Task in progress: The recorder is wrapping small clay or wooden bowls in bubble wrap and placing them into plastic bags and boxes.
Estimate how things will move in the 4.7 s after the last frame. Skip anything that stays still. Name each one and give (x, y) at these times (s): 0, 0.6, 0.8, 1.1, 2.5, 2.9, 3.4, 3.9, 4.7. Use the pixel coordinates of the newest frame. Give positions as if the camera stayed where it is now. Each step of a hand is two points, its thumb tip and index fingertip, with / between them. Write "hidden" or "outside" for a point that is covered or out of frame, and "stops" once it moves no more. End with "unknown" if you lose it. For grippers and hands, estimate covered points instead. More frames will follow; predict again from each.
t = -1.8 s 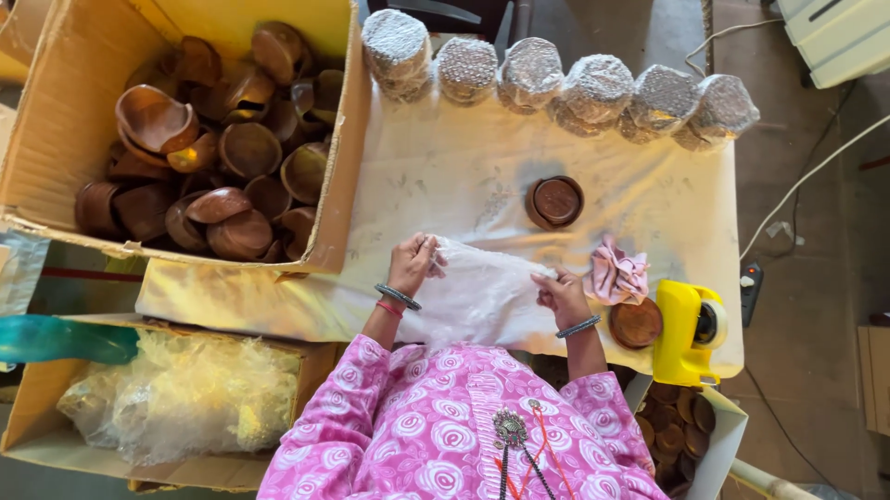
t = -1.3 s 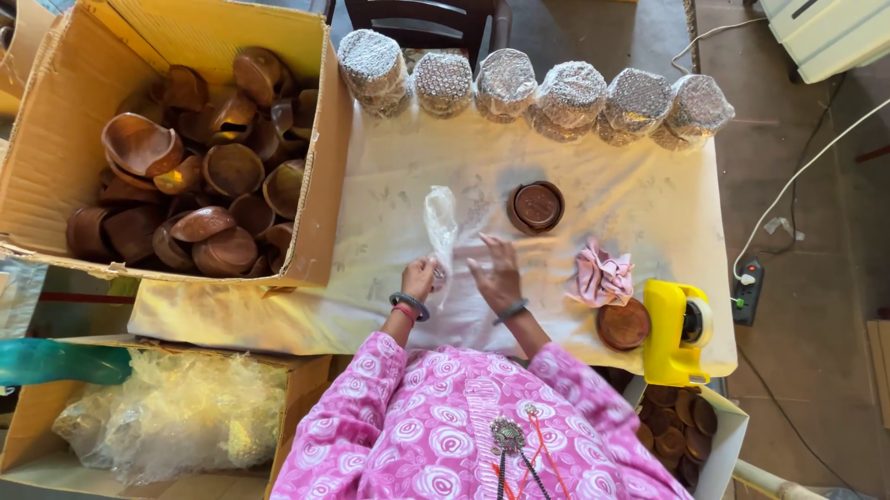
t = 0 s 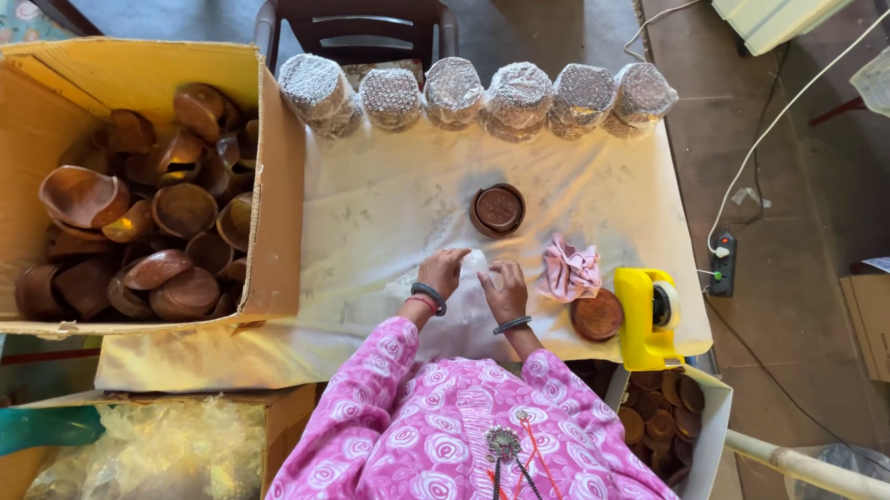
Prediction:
clear bubble wrap sheet: (466, 278) (460, 285) (473, 280) (477, 263) (453, 241) (443, 249) (439, 250) (447, 276) (491, 217)
left hand: (458, 264)/(468, 250) (449, 270)/(460, 248) (430, 258)/(434, 248) (439, 252)/(442, 250) (440, 265)/(452, 243) (424, 266)/(444, 238) (397, 265)/(408, 252) (402, 285)/(413, 283) (482, 226)/(470, 199)
right hand: (481, 275)/(490, 269) (478, 269)/(478, 261) (515, 266)/(514, 261) (526, 259)/(517, 257) (462, 341)/(460, 312) (511, 262)/(498, 247) (509, 289)/(506, 268) (505, 330)/(500, 308) (542, 228)/(538, 236)

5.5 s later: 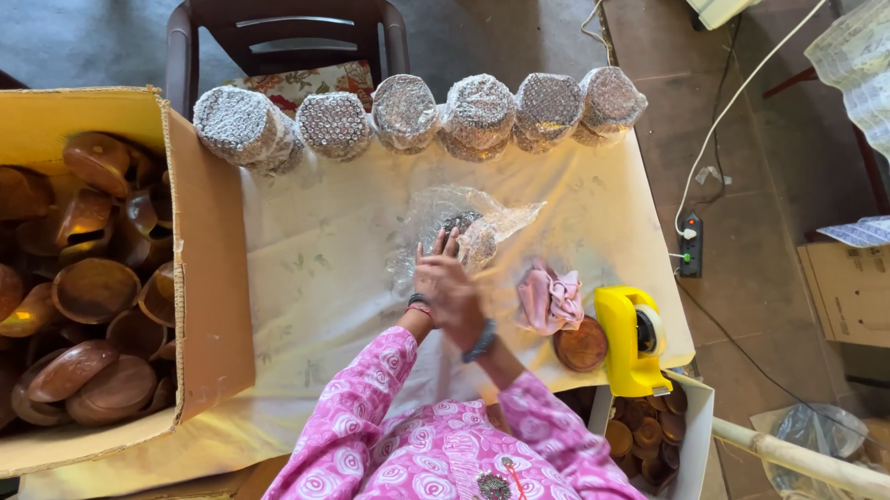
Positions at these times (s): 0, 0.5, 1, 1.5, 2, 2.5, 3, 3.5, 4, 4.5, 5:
clear bubble wrap sheet: (466, 236) (455, 231) (452, 231) (451, 225) (449, 227) (464, 240) (464, 244) (454, 279) (463, 249) (444, 254) (445, 251)
round wooden bowl-shaped coaster set: (466, 240) (464, 234) (471, 240) (465, 233) (465, 235) (465, 242) (465, 246) (455, 277) (455, 264) (453, 255) (453, 255)
left hand: (448, 272)/(455, 239) (446, 277)/(462, 238) (475, 253)/(481, 219) (476, 266)/(493, 228) (476, 277)/(487, 221) (447, 277)/(454, 203) (446, 279)/(438, 215) (441, 298)/(428, 252) (437, 248)/(418, 268) (415, 282)/(409, 277) (424, 267)/(428, 274)
right hand: (425, 289)/(420, 270) (463, 241)/(491, 210) (473, 273)/(504, 228) (457, 248)/(469, 221) (478, 227)/(491, 206) (469, 278)/(500, 213) (469, 280)/(495, 225) (462, 302)/(485, 273) (488, 249)/(475, 267) (503, 296)/(503, 294) (520, 290)/(523, 280)

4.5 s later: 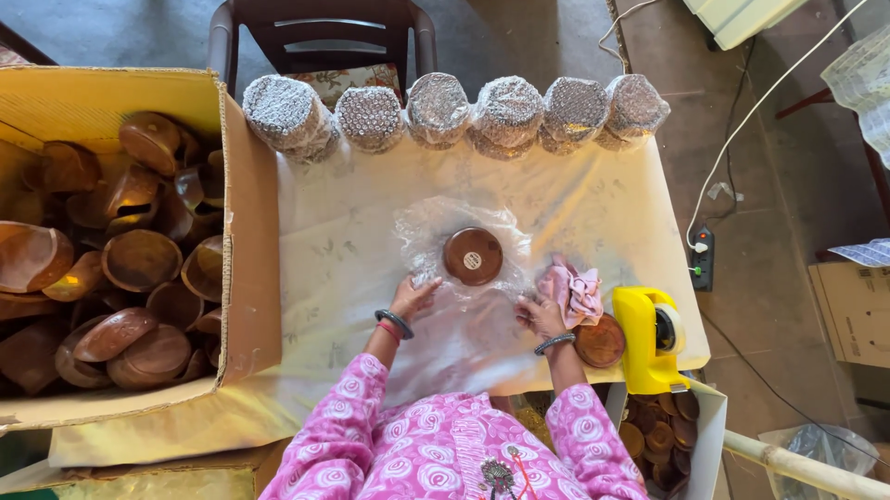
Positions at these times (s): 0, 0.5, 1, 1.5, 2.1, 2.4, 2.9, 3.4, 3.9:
clear bubble wrap sheet: (466, 253) (468, 249) (471, 239) stops
left hand: (437, 278)/(430, 274) (446, 263)/(450, 271) (467, 249)/(471, 257) (481, 291)/(479, 266) (483, 276)/(477, 260) (479, 270)/(476, 243) (477, 270)/(478, 241) (474, 270)/(478, 244) (458, 291)/(464, 270)
right hand: (521, 297)/(522, 296) (540, 290)/(543, 281) (471, 293)/(494, 255) (484, 267)/(487, 258) (502, 269)/(497, 264) (491, 264)/(482, 258) (498, 278)/(503, 257) (477, 269)/(479, 261) (480, 269)/(479, 260)

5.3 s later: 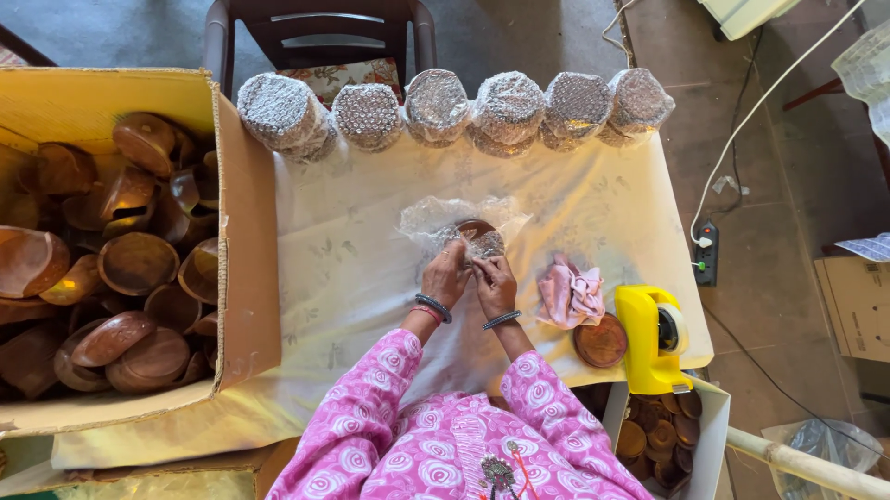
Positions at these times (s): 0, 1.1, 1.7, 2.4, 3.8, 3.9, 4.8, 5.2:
left hand: (470, 268)/(466, 249) (471, 270)/(472, 256) (469, 268)/(478, 245) (434, 242)/(426, 230) (476, 273)/(481, 255) (477, 272)/(482, 255) (477, 272)/(477, 250) (474, 277)/(473, 245)
right hand: (474, 266)/(475, 256) (487, 239)/(494, 236) (484, 265)/(482, 247) (472, 262)/(476, 245) (494, 238)/(494, 222) (487, 216)/(493, 199) (479, 260)/(474, 243) (491, 238)/(488, 228)

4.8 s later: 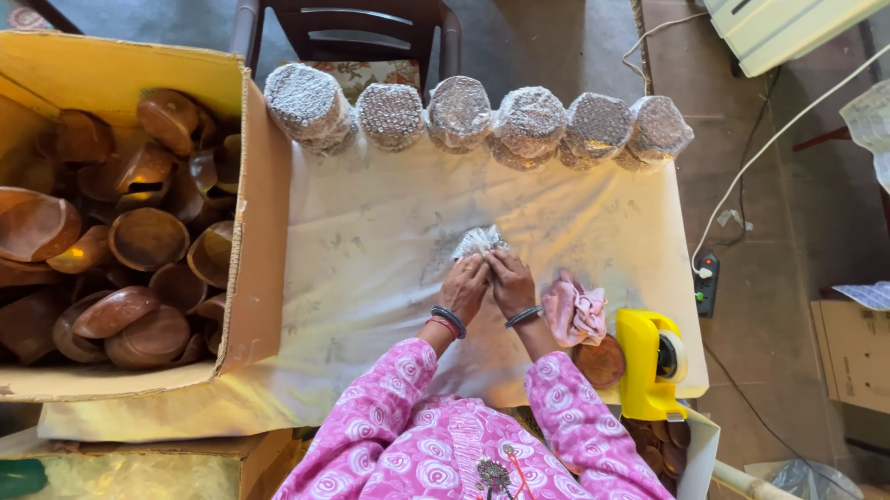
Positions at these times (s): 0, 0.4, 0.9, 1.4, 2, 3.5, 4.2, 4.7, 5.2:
left hand: (486, 281)/(488, 259) (482, 286)/(484, 254) (482, 283)/(485, 255) (484, 286)/(486, 247) (487, 292)/(484, 235) (487, 297)/(489, 249) (484, 284)/(487, 253) stops
right hand: (489, 270)/(486, 252) (503, 248)/(501, 239) (488, 267)/(482, 249) (492, 276)/(488, 246) (490, 266)/(483, 253) (495, 273)/(502, 260) (493, 278)/(495, 262) (489, 277)/(491, 269) (493, 278)/(514, 261)

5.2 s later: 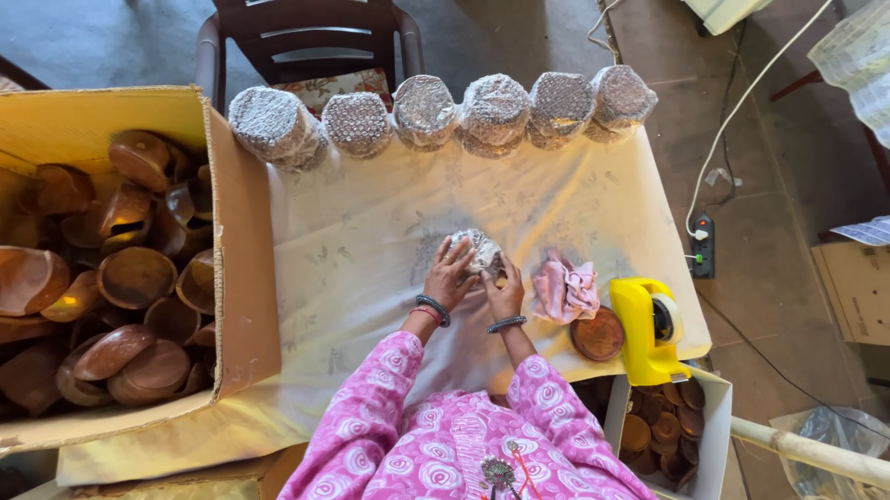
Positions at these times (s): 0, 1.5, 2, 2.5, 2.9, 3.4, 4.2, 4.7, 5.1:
clear bubble wrap sheet: (473, 254) (469, 244) (468, 244) (456, 247) (461, 246) (460, 247) (462, 246) (448, 246) (465, 246)
round wooden bowl-shaped coaster set: (473, 257) (469, 248) (468, 248) (455, 249) (460, 248) (458, 250) (460, 249) (447, 248) (465, 249)
strip of clear tape: hidden hidden hidden hidden hidden (644, 345) (656, 376) (597, 344) (544, 315)
left hand: (477, 279)/(473, 249) (472, 260)/(471, 251) (476, 264)/(473, 249) (461, 262)/(458, 251) (462, 262)/(457, 247) (462, 261)/(456, 249) (464, 259)/(458, 246) (451, 257)/(449, 249) (473, 261)/(469, 248)
right hand: (486, 271)/(504, 251) (477, 251)/(484, 242) (482, 253)/(487, 243) (571, 359)/(570, 356) (674, 348)/(673, 347) (648, 348)/(645, 347) (665, 380)/(657, 385) (647, 389)/(655, 401) (555, 304)/(553, 305)

